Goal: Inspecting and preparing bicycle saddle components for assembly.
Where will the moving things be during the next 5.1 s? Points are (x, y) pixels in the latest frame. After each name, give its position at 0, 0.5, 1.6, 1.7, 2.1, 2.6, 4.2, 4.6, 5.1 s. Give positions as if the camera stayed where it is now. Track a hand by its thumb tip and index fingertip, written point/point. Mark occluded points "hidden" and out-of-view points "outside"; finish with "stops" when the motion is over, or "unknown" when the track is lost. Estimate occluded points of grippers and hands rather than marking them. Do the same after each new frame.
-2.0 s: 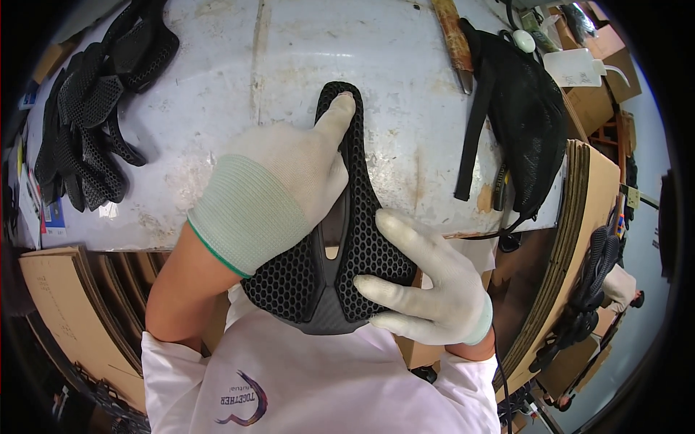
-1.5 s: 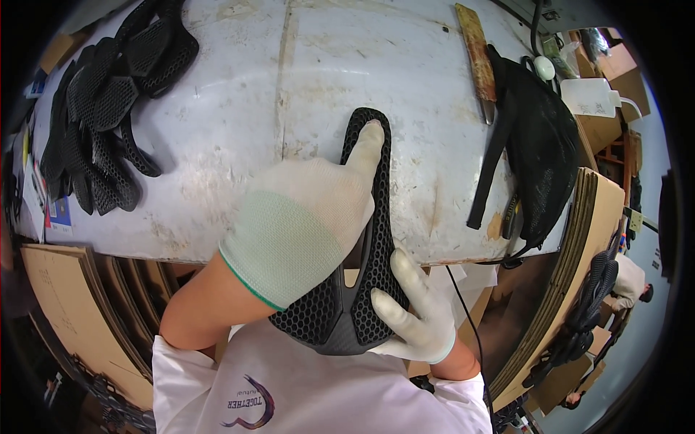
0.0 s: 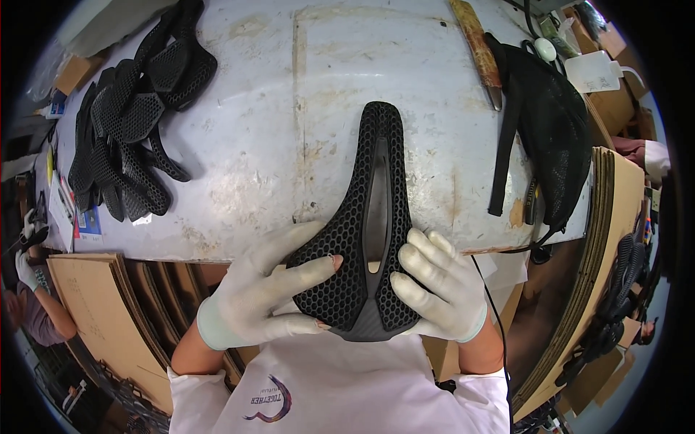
black honeycomb padded bicycle saddle: (371, 241) (368, 238) (365, 234) (366, 234) (355, 246) (341, 327) (333, 339) (310, 338) (297, 334)
left hand: (327, 336)/(338, 262) (325, 336)/(344, 264) (317, 300)/(342, 283) (319, 300)/(344, 280) (320, 214)/(322, 169) (336, 318)/(333, 250) (331, 369)/(337, 340) (319, 377)/(321, 334) (310, 368)/(309, 326)
right hand: (404, 298)/(393, 279) (401, 295)/(390, 280) (399, 299)/(384, 282) (399, 299)/(384, 280) (388, 313)/(381, 290) (388, 373)/(377, 331) (324, 384)/(364, 355) (316, 408)/(348, 365) (303, 395)/(334, 361)

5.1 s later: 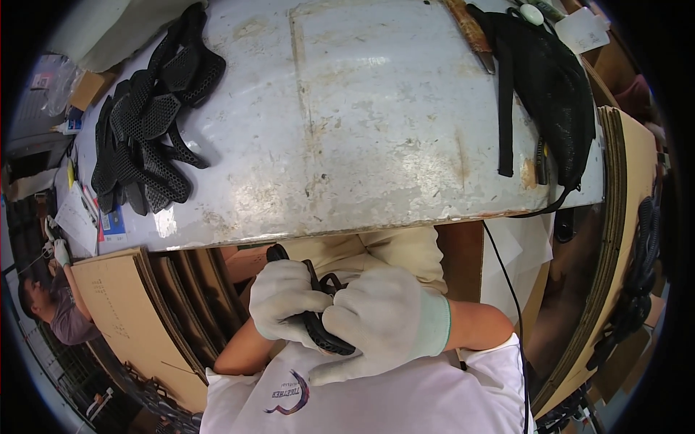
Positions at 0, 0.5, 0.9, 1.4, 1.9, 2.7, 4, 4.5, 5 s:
black honeycomb padded bicycle saddle: (315, 307) (296, 304) (294, 303) (307, 316) (314, 289) (328, 275) (332, 245) (329, 240) (325, 234)
left hand: (329, 345)/(328, 300) (217, 344)/(188, 261) (195, 323)/(239, 280) (213, 311)/(261, 283) (208, 324)/(261, 286) (312, 346)/(306, 287) (314, 288)/(291, 264) (297, 296)/(276, 257) (324, 270)/(270, 239)
right hand: (320, 370)/(351, 331) (376, 339)/(405, 317) (428, 314)/(428, 297) (431, 367)/(437, 316) (389, 318)/(399, 275) (352, 308)/(397, 260) (359, 290)/(418, 253) (348, 283)/(413, 246) (334, 270)/(410, 235)

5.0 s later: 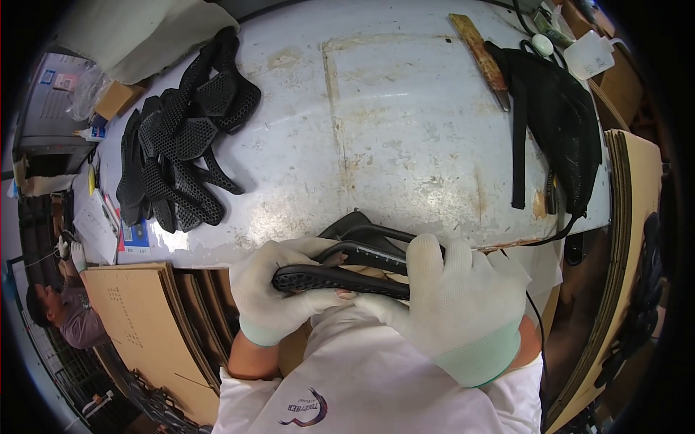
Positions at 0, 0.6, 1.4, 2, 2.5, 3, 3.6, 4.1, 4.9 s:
black honeycomb padded bicycle saddle: (358, 264) (360, 262) (379, 249) (374, 218) (355, 257) (372, 318) (376, 312) (371, 280) (379, 277)
left hand: (357, 297)/(307, 266) (335, 283)/(319, 266) (372, 282)/(326, 239) (389, 321)/(368, 221) (350, 306)/(356, 267) (351, 350)/(369, 324) (360, 352)/(362, 317) (375, 333)/(372, 293) (391, 330)/(388, 293)
right hand: (365, 296)/(434, 266) (367, 295)/(433, 272) (394, 274)/(448, 241) (414, 272)/(383, 255) (436, 291)/(457, 192) (407, 336)/(409, 307) (394, 345)/(400, 306) (392, 325)/(392, 297) (413, 309)/(413, 295)

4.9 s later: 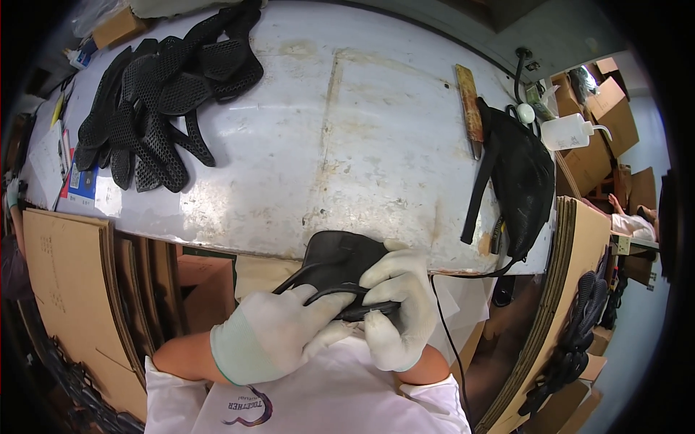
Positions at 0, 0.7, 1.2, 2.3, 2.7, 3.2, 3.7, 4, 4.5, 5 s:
black honeycomb padded bicycle saddle: (337, 280) (334, 278) (340, 281) (342, 340) (345, 321) (348, 319) stops
left hand: (341, 332)/(341, 297) (332, 329)/(337, 293) (324, 320)/(332, 291) (341, 345)/(339, 322) (335, 313)/(339, 269) (336, 314)/(341, 267) (352, 328)/(359, 276) (349, 326)/(357, 272) (350, 326)/(357, 277) (351, 333)/(355, 281)
right hand: (367, 314)/(370, 300) (335, 329)/(360, 291) (348, 331)/(366, 297) (357, 341)/(357, 322) (372, 284)/(371, 271) (368, 309)/(375, 267) (370, 314)/(381, 285) (365, 310)/(385, 285) (376, 310)/(378, 282) (372, 310)/(378, 289)

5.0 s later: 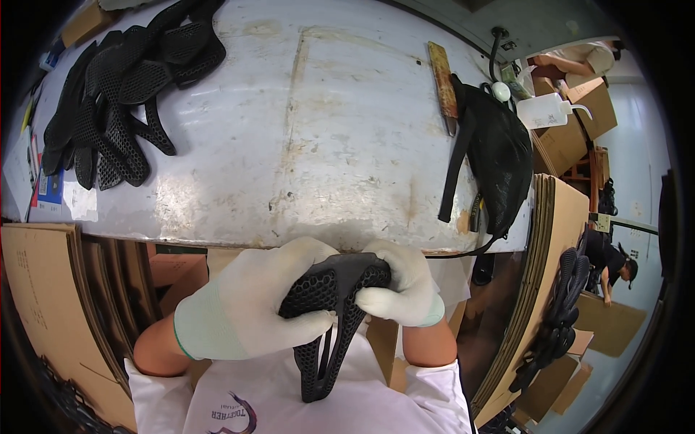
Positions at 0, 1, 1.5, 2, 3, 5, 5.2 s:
black honeycomb padded bicycle saddle: (333, 311) (356, 292) (326, 231) (345, 153) hidden hidden hidden
black honeycomb saddle pad: hidden hidden hidden hidden (211, 145) (288, 121) (288, 121)
left hand: (335, 324)/(334, 267) (315, 324)/(324, 271) (291, 293)/(307, 245) (207, 158)/(194, 103) (194, 208)/(195, 190) (222, 203)/(192, 168) (219, 197)/(193, 169)
right hand: (354, 297)/(358, 274) (438, 253)/(338, 240) (376, 237)/(365, 217) (407, 256)/(378, 249) (328, 238)/(334, 196) outside outside

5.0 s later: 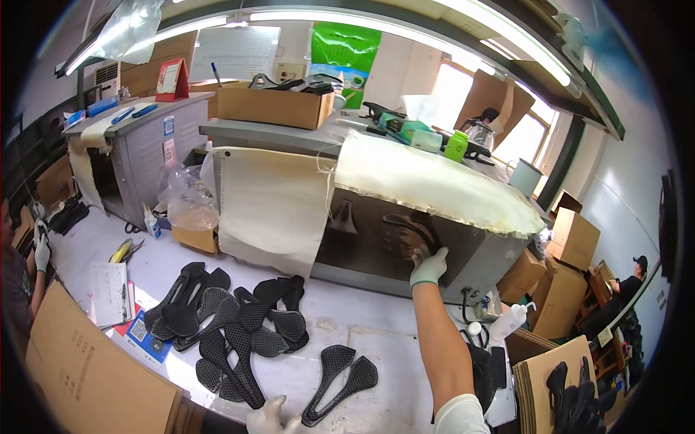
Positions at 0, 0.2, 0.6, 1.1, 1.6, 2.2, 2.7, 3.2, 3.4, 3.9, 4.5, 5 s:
black honeycomb saddle pad: (340, 382) (340, 382) (340, 382) (340, 382) (340, 382) (340, 382) (340, 382) (340, 382) (332, 383) (256, 365) (372, 401) (356, 414)
smooth black saddle shell: (344, 219) (344, 219) (341, 222) (370, 316) (387, 348) (378, 368) (408, 408) (399, 422) (393, 425) (356, 427) (378, 419) (360, 420)
smooth black saddle shell: hidden hidden hidden hidden hidden (97, 430) (338, 289) (349, 219) (349, 219) (349, 219) (349, 219) hidden
left hand: (292, 417)/(277, 396) (291, 414)/(279, 397) (289, 416)/(280, 402) (283, 412)/(279, 400) outside outside (315, 293)/(322, 293) (326, 347)/(332, 340) (302, 394)/(310, 389) (248, 388)/(237, 355) (359, 431)/(369, 395) (345, 421)/(348, 392)
right hand: (444, 249)/(432, 248) (416, 251)/(405, 247) (341, 227)/(335, 225) (393, 328)/(388, 319) (418, 355)/(424, 342) (417, 393)/(415, 379) (437, 431)/(434, 420) outside outside outside (377, 433)/(389, 401) (368, 429)/(372, 404)

